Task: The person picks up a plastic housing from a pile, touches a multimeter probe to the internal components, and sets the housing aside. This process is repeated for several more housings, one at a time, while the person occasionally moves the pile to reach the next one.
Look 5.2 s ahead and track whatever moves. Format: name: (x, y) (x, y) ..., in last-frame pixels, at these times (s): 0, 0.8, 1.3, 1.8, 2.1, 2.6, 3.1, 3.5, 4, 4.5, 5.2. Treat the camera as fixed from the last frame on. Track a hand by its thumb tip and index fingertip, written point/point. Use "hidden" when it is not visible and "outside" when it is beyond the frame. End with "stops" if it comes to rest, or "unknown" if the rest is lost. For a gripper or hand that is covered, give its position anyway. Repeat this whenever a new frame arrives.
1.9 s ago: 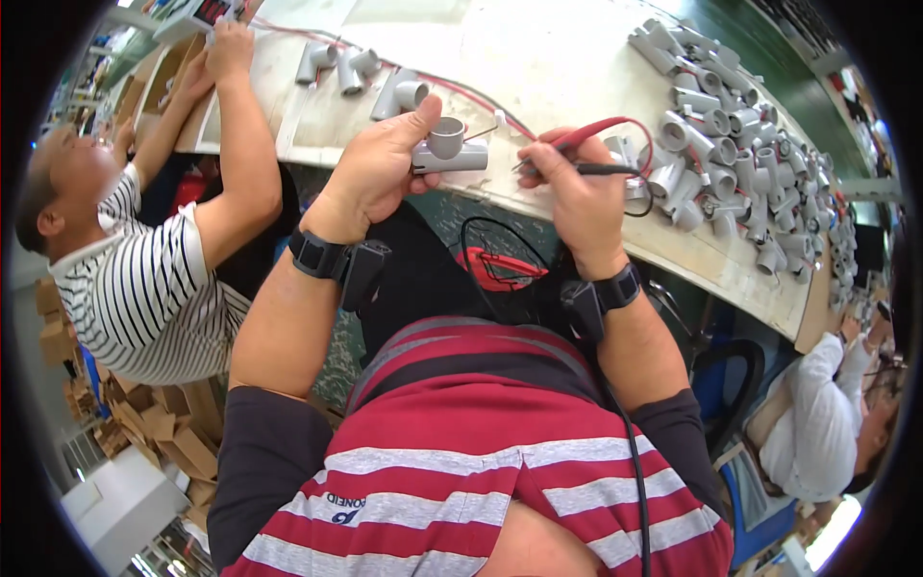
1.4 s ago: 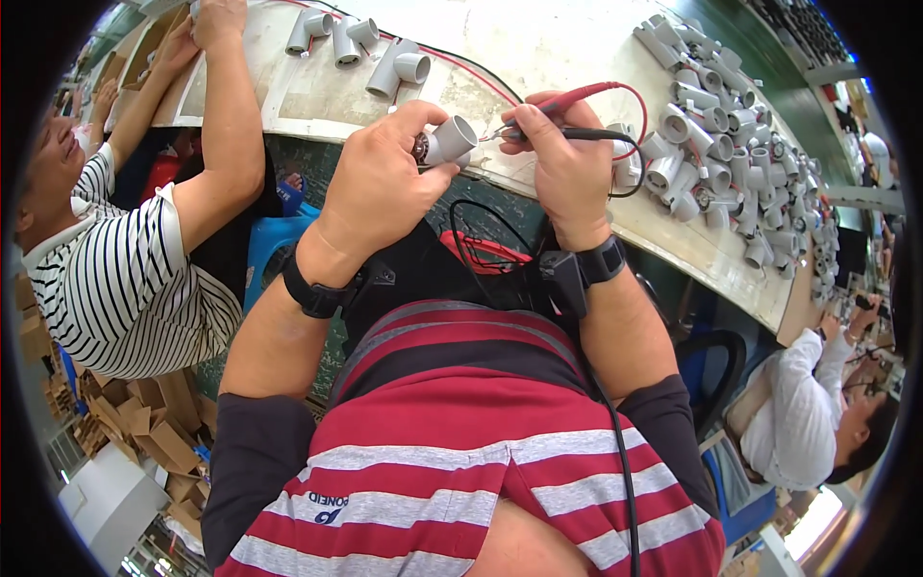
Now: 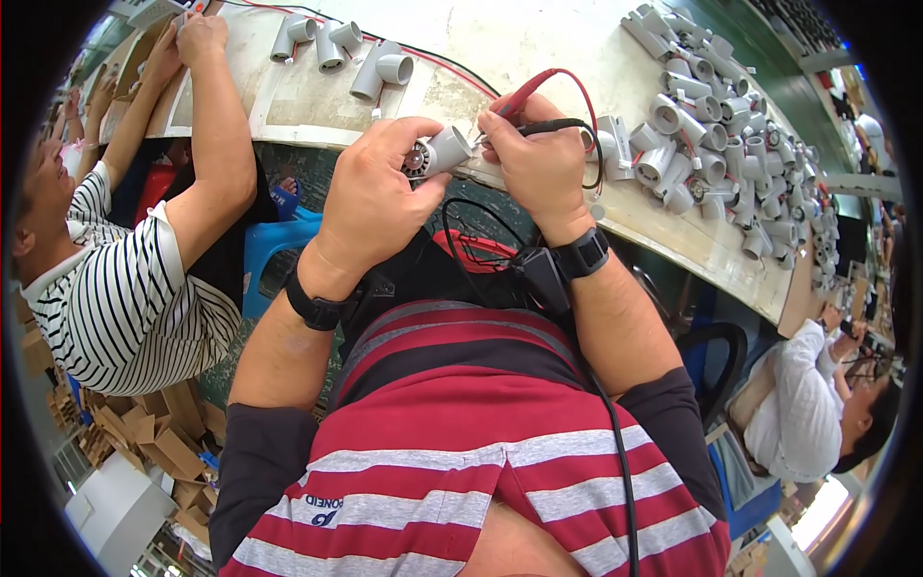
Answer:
red and black test probes: (519, 118) (523, 121) (525, 119) (536, 127) (522, 133) (514, 134) (546, 123) (502, 118) (502, 116) stops
gray plastic housing: (437, 153) (451, 108) (456, 97) (326, 40) (310, 36) (285, 31) stops
gray plastic housing: (645, 36) (645, 36) (645, 36) (645, 36) (645, 36) (624, 40) (412, 84) (420, 163) (418, 161) (406, 153) (404, 128)
left hand: (441, 173)/(438, 132) (462, 133)/(445, 99) (457, 116)/(443, 70) (327, 51)/(319, 22) outside (601, 40)/(626, 29) (422, 95)/(414, 47) (428, 185)/(411, 130) (429, 181)/(412, 128) (418, 175)/(403, 116) (424, 149)/(402, 99)
right hand: (484, 116)/(488, 112) (490, 117)/(493, 111) (488, 117)/(492, 110) (503, 118)/(507, 111) (491, 130)/(497, 122) (488, 122)/(497, 120) (506, 113)/(510, 107) (466, 114)/(469, 108) stops

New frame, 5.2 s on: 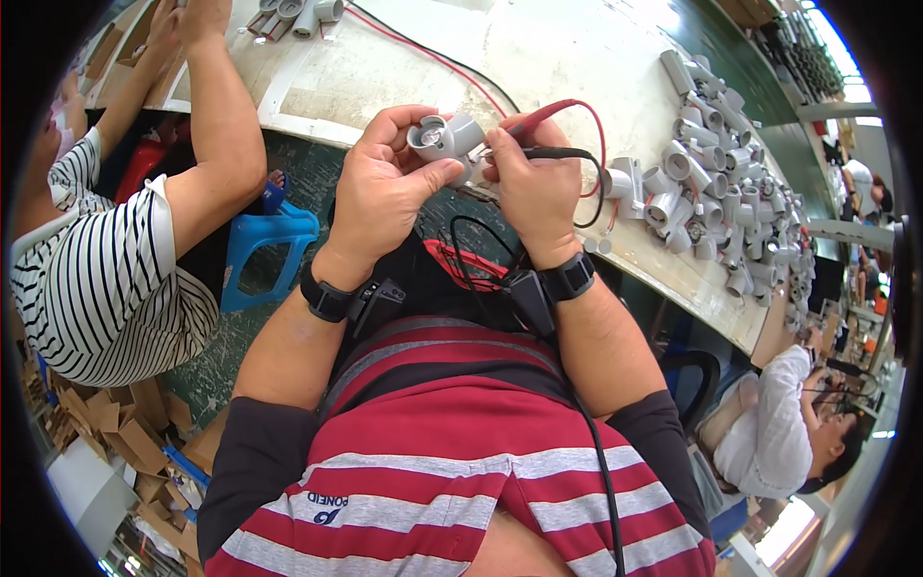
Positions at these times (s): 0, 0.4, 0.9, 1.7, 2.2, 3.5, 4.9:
red and black test probes: (528, 138) (515, 132) (516, 160) (521, 168) (572, 155) (543, 143) (551, 154)
gray plastic housing: (446, 141) (443, 120) (407, 89) (377, 44) (356, 13) stops
gray plastic housing: (676, 72) (676, 72) (676, 72) (661, 69) (451, 132) (463, 155) (484, 129)
left hand: (457, 165)/(440, 110) (455, 151)/(438, 89) (409, 103)/(388, 58) (649, 64)/(667, 64) (455, 166)/(476, 115) (470, 186)/(468, 119) (483, 159)/(473, 98)
right hand: (494, 132)/(499, 127) (484, 127)/(489, 127) (486, 142)/(497, 136) (499, 166)/(507, 163) (539, 141)/(538, 135) (509, 135)/(514, 132) (514, 140)/(519, 137)

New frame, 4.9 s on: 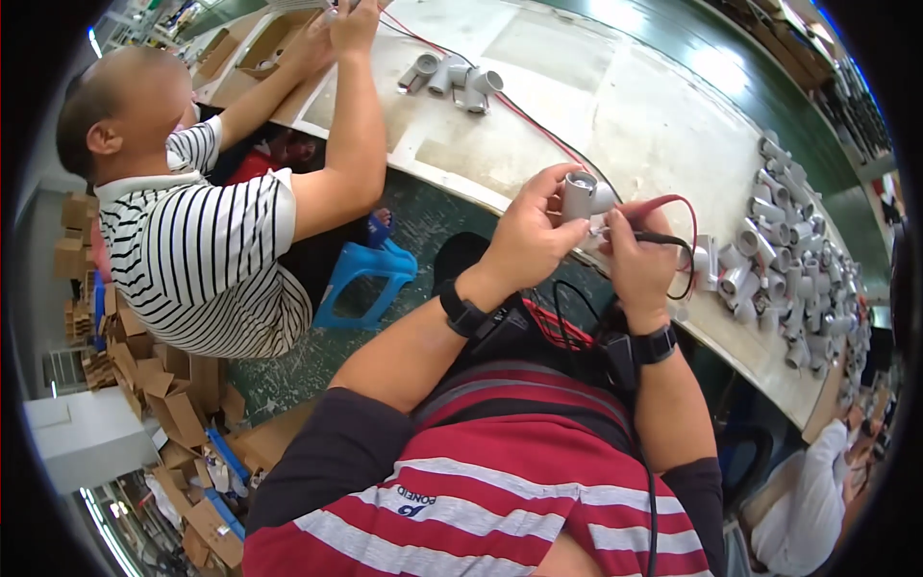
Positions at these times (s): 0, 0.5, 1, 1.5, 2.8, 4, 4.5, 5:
red and black test probes: (637, 224) (621, 227) (600, 239) (598, 240) (621, 214) (624, 220) (623, 211) (624, 194)
gray plastic housing: (584, 198) (483, 107) stops
gray plastic housing: (704, 261) (704, 261) (704, 261) (686, 246) (544, 226) (544, 231) stops
left hand: (583, 224)/(577, 169) (491, 121)/(475, 87) (677, 241)/(697, 255) (658, 244)/(684, 251) (553, 217)/(546, 201) (546, 203)/(544, 209) (553, 207)/(551, 214) (552, 210)/(551, 214)
right hand: (608, 209)/(612, 207) (599, 212)/(605, 208) (583, 234)/(592, 233) (581, 235)/(589, 234) (593, 205)/(596, 200) (597, 206)/(602, 203) (597, 198)/(600, 199) (602, 180)/(600, 190)

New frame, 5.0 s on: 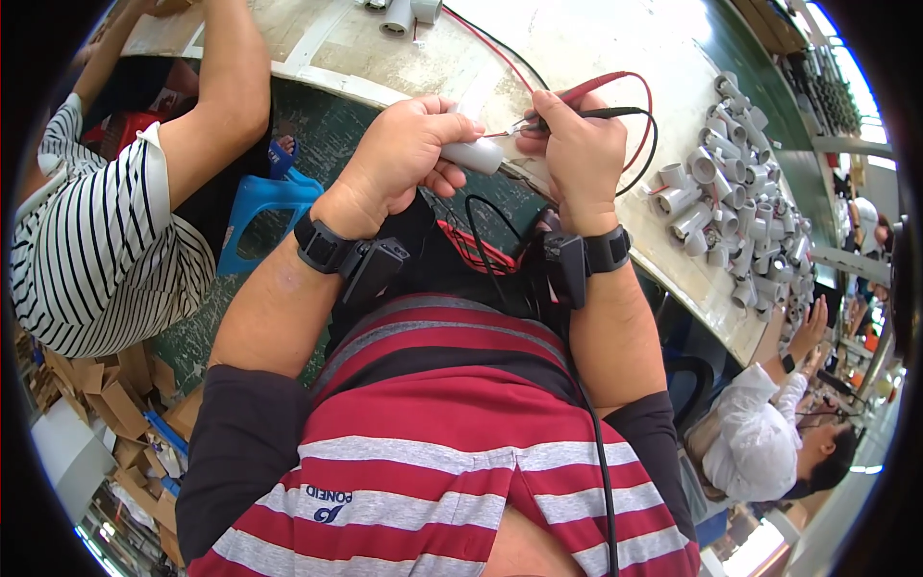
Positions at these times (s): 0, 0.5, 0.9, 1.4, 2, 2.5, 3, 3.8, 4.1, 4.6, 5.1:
red and black test probes: (568, 108) (570, 108) (582, 136) (568, 137) (566, 138) (568, 122) (565, 122) (561, 125) (545, 119) (552, 122) (522, 139)
gray plastic housing: (472, 151) (472, 151) (474, 153) (472, 153) (474, 151) (473, 125) (482, 95) (490, 85) (478, 78) (483, 73) (558, 27)
left hand: (479, 122)/(476, 127) (478, 121)/(477, 125) (481, 124)/(478, 130) (477, 123)/(473, 126) (482, 117)/(476, 122) (488, 126)/(472, 99) (503, 110)/(484, 75) (498, 109)/(476, 58) (489, 98)/(462, 45) (479, 85)/(476, 33) (574, 45)/(573, 22)
right hand: (542, 91)/(539, 102) (543, 91)/(541, 101) (558, 109)/(557, 113) (540, 115)/(543, 120) (538, 116)/(544, 118) (533, 105)/(538, 110) (530, 106)/(536, 110) (529, 107)/(533, 113) (518, 102)/(525, 106) (523, 111)/(529, 117) (516, 146)/(525, 147)

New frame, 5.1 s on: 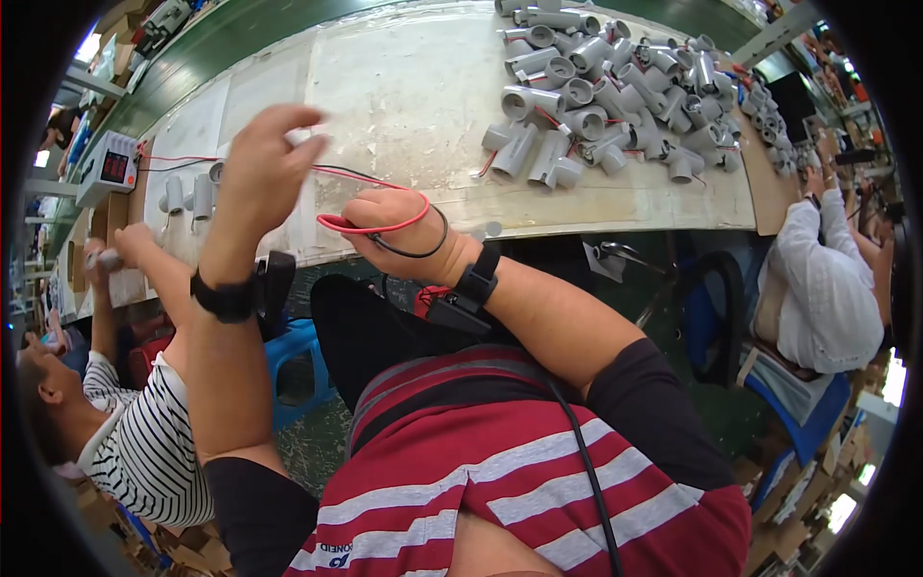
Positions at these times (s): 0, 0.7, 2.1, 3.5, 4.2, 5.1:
red and black test probes: (350, 228) (346, 193) (399, 171) (374, 194) hidden (384, 202)
gray plastic housing: (296, 143) hidden (248, 197) stops
gray plastic housing: (511, 147) (494, 149) (291, 249) (307, 260) (305, 244) (303, 239)
left hand: (320, 138)/(314, 117) (450, 154)/(455, 131) (307, 260)/(292, 235) (335, 255)/(309, 242) (334, 251)/(304, 224) (331, 245)/(300, 214)
right hand: (351, 235)/(356, 231) (342, 225)/(350, 220) (369, 185)/(374, 189) (343, 208)/(354, 202) unknown

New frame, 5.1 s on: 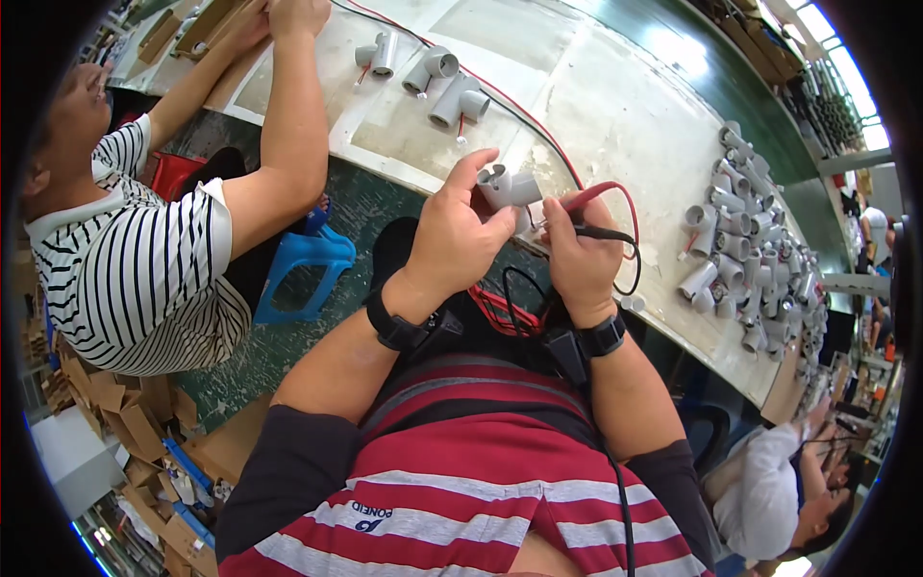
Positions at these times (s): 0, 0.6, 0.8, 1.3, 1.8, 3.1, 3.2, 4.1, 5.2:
red and black test probes: (580, 216) (577, 204) (583, 187) (559, 191) (530, 216) (641, 218) (639, 216) (627, 214) (614, 213)
gray plastic housing: (508, 192) (454, 123) (400, 77) hidden hidden (445, 87) stops
gray plastic housing: (701, 228) (701, 228) (701, 228) (701, 228) (679, 220) (534, 200) (541, 204) (541, 218) (539, 244)
left hand: (510, 212)/(501, 161) (480, 153)/(458, 105) (422, 97)/(406, 45) (669, 197)/(707, 215) (640, 198)/(677, 207) (546, 205)/(535, 170) (554, 208)/(535, 174) (557, 216)/(535, 191) (557, 247)/(537, 213)
right hand: (547, 205)/(554, 205) (565, 192)/(564, 198) (575, 208)/(578, 202) (558, 214)/(558, 204) (536, 227)/(538, 228) (620, 200)/(617, 200) (617, 198)/(613, 198) (600, 198)/(602, 200) (592, 197)/(594, 204)

